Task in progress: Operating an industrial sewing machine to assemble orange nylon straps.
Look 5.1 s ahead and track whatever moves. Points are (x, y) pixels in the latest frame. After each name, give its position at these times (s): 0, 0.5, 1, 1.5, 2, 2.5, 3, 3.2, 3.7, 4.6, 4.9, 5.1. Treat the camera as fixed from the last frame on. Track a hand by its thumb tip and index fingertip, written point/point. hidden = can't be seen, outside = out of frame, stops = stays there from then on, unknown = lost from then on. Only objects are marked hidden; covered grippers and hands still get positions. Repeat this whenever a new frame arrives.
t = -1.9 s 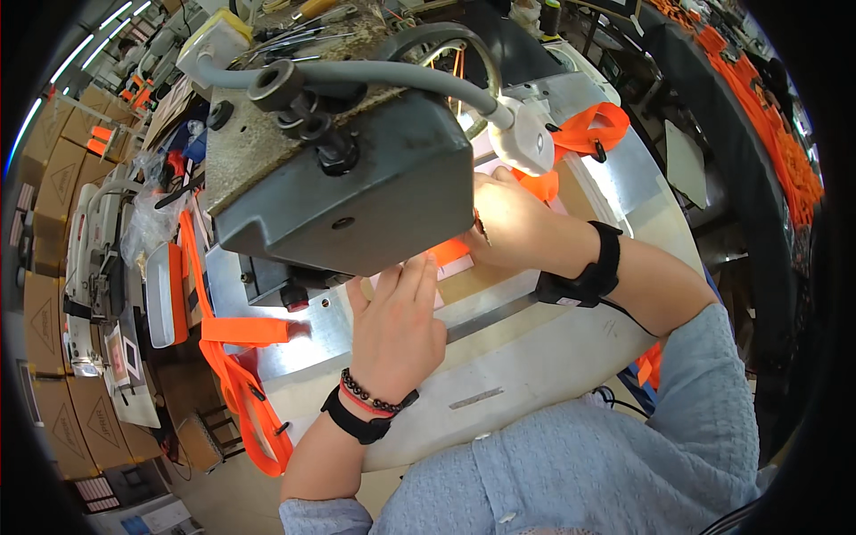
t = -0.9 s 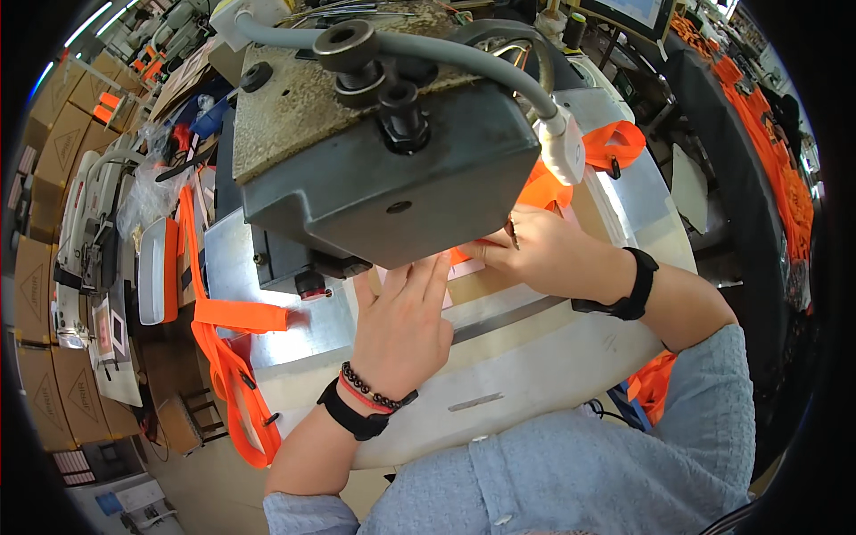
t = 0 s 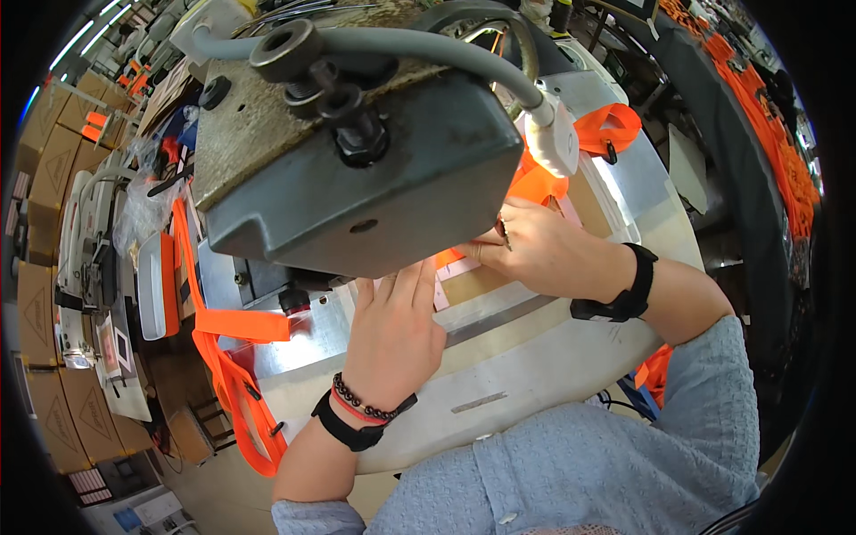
orange nylon strap with black buckle: (542, 181) (542, 176) (571, 139) (569, 136) (567, 141) (562, 249) (546, 251) stops
left hand: (423, 319)/(428, 259) (422, 317)/(429, 254) (412, 303)/(418, 244) (411, 292)/(412, 243) (415, 285)/(418, 234) (440, 354)/(450, 330) (430, 321)/(417, 305) (427, 323)/(418, 315) (424, 321)/(427, 318) (417, 332)/(429, 331) (419, 335)/(431, 333) (425, 343)/(432, 335)
right hand: (493, 265)/(471, 249) (496, 254)/(464, 239) (491, 238)/(463, 228) (475, 223)/(464, 218) (478, 214)/(451, 206) (517, 357)/(499, 352) (487, 310)/(444, 291) (486, 312)/(434, 283) (489, 323)/(424, 291) (487, 333)/(432, 292) stops

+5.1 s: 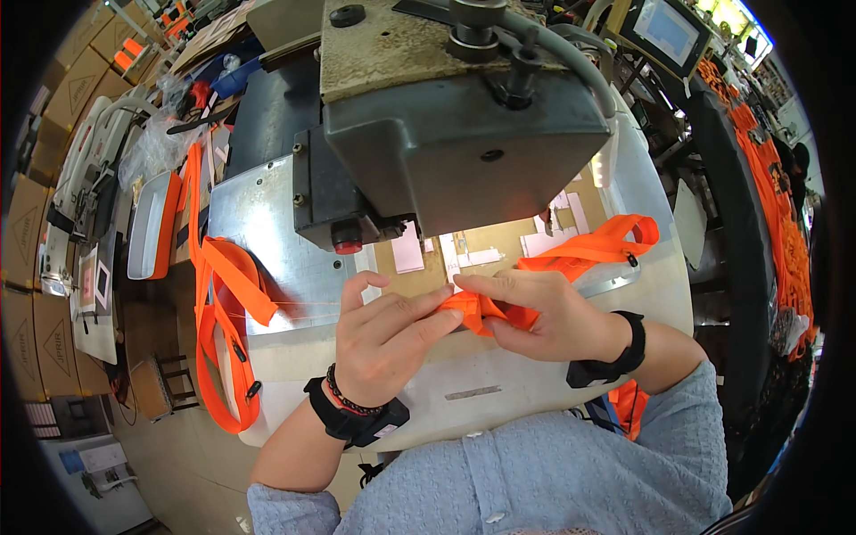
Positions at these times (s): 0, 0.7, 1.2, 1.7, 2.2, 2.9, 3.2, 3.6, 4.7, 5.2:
orange nylon strap with black buckle: (562, 259) (561, 259) (572, 254) (579, 252) (576, 255) (414, 385) (285, 322) (260, 316) (263, 300) (263, 300)
open cardboard box of orange straps: (337, 452) (337, 452) (337, 452) (337, 452) (337, 452) (337, 452) (337, 452) (337, 452) (331, 345) (333, 345)
left hand: (438, 324)/(449, 315) (436, 309)/(429, 299) (451, 311)/(429, 281) (436, 320)/(429, 294) (433, 326)/(435, 287) (389, 346)/(356, 298) (252, 355)/(239, 318) (203, 345)/(180, 324) (395, 422)/(397, 423) (401, 420)/(407, 422)
right hand: (494, 327)/(456, 278) (496, 321)/(460, 275) (487, 307)/(460, 262) (489, 288)/(467, 215) (474, 302)/(456, 244) (497, 433)/(438, 403) (579, 417)/(536, 397) (683, 323)/(674, 301) (671, 232)/(661, 216) (672, 243)/(660, 224)

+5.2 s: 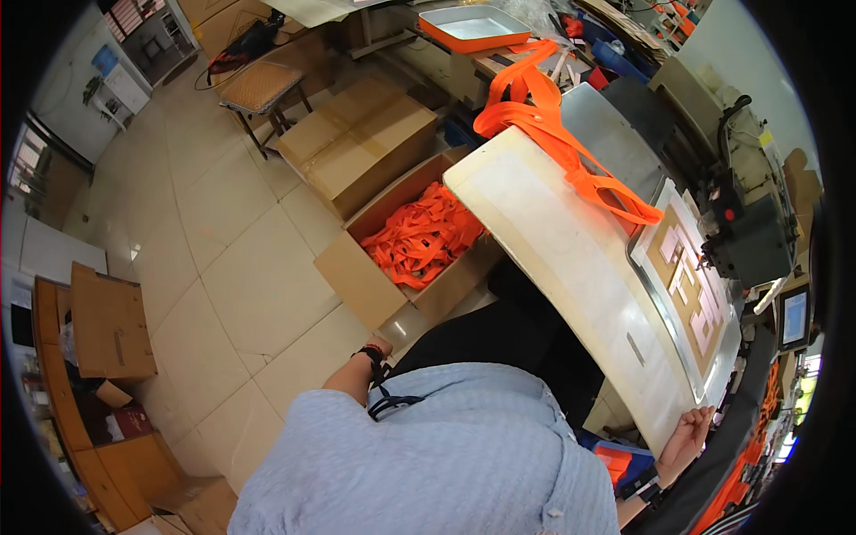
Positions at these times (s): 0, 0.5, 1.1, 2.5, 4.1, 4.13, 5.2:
orange nylon strap with black label: hidden hidden hidden hidden (617, 534) (629, 529) (720, 427)
open cardboard box of orange straps: (417, 245) (418, 242) (423, 249) (510, 311) stops
left hand: (385, 347)/(384, 353) (412, 334)/(411, 340) (435, 306)/(431, 320) (401, 206)/(408, 195) (755, 469)/(747, 479) (745, 466)/(738, 476) (709, 441)/(741, 385)
right hand: (707, 417)/(709, 403) (705, 428)/(710, 412) (721, 435)/(730, 419) (697, 471)/(702, 457) outside outside (742, 452)/(745, 434)

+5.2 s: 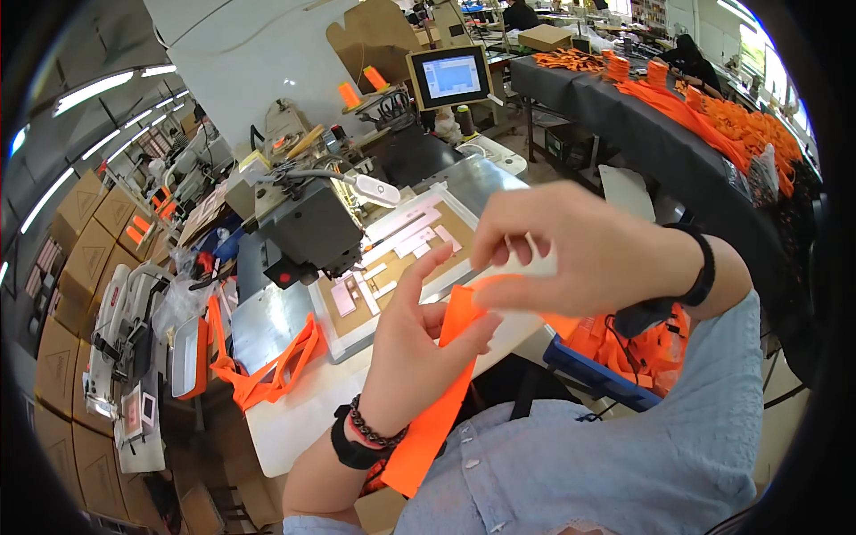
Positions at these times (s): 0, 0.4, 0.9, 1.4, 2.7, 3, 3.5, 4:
orange nylon strap with black label: (461, 328) (493, 299) (348, 370) (421, 322) (477, 323) (455, 317) (460, 335) (457, 332)
left hand: (491, 324)/(448, 254) (493, 352)/(488, 340) (292, 463)/(296, 454) (318, 399)/(327, 391) (449, 370)/(476, 337) (444, 367)/(462, 336) (406, 321)/(397, 298) (411, 323)/(387, 290)
right hand: (495, 294)/(491, 263) (486, 252)/(493, 242) (469, 168)/(462, 182) (528, 246)/(510, 252) (463, 266)/(461, 271) (433, 266)/(437, 268) (409, 282)/(427, 277) (402, 283)/(412, 274)

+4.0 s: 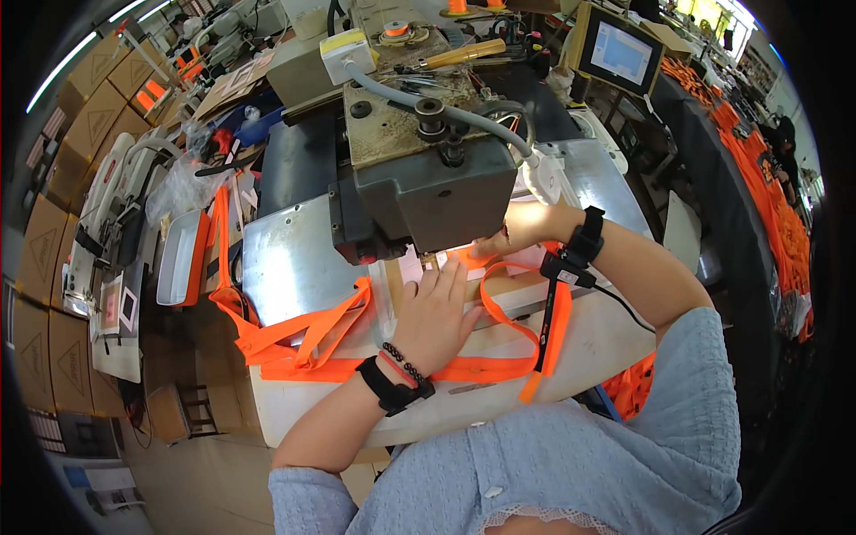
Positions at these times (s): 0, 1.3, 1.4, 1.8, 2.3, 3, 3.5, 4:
orange nylon strap with black label: (522, 341) (555, 345) (554, 345) (595, 289) (559, 271) (587, 262) (588, 228) (602, 289)
left hand: (475, 312)/(460, 265) (465, 307)/(456, 265) (464, 307)/(456, 265) (461, 306)/(455, 266) (463, 306)/(455, 267) (463, 306)/(459, 266) (457, 310)/(454, 269) (456, 312)/(453, 270)
right hand: (477, 259)/(489, 250) (495, 286)/(482, 260) (500, 289)/(484, 262) (494, 377)/(488, 356) (587, 276)/(571, 267) (497, 366)/(497, 356) (504, 250)/(509, 247) (487, 255)/(494, 247)

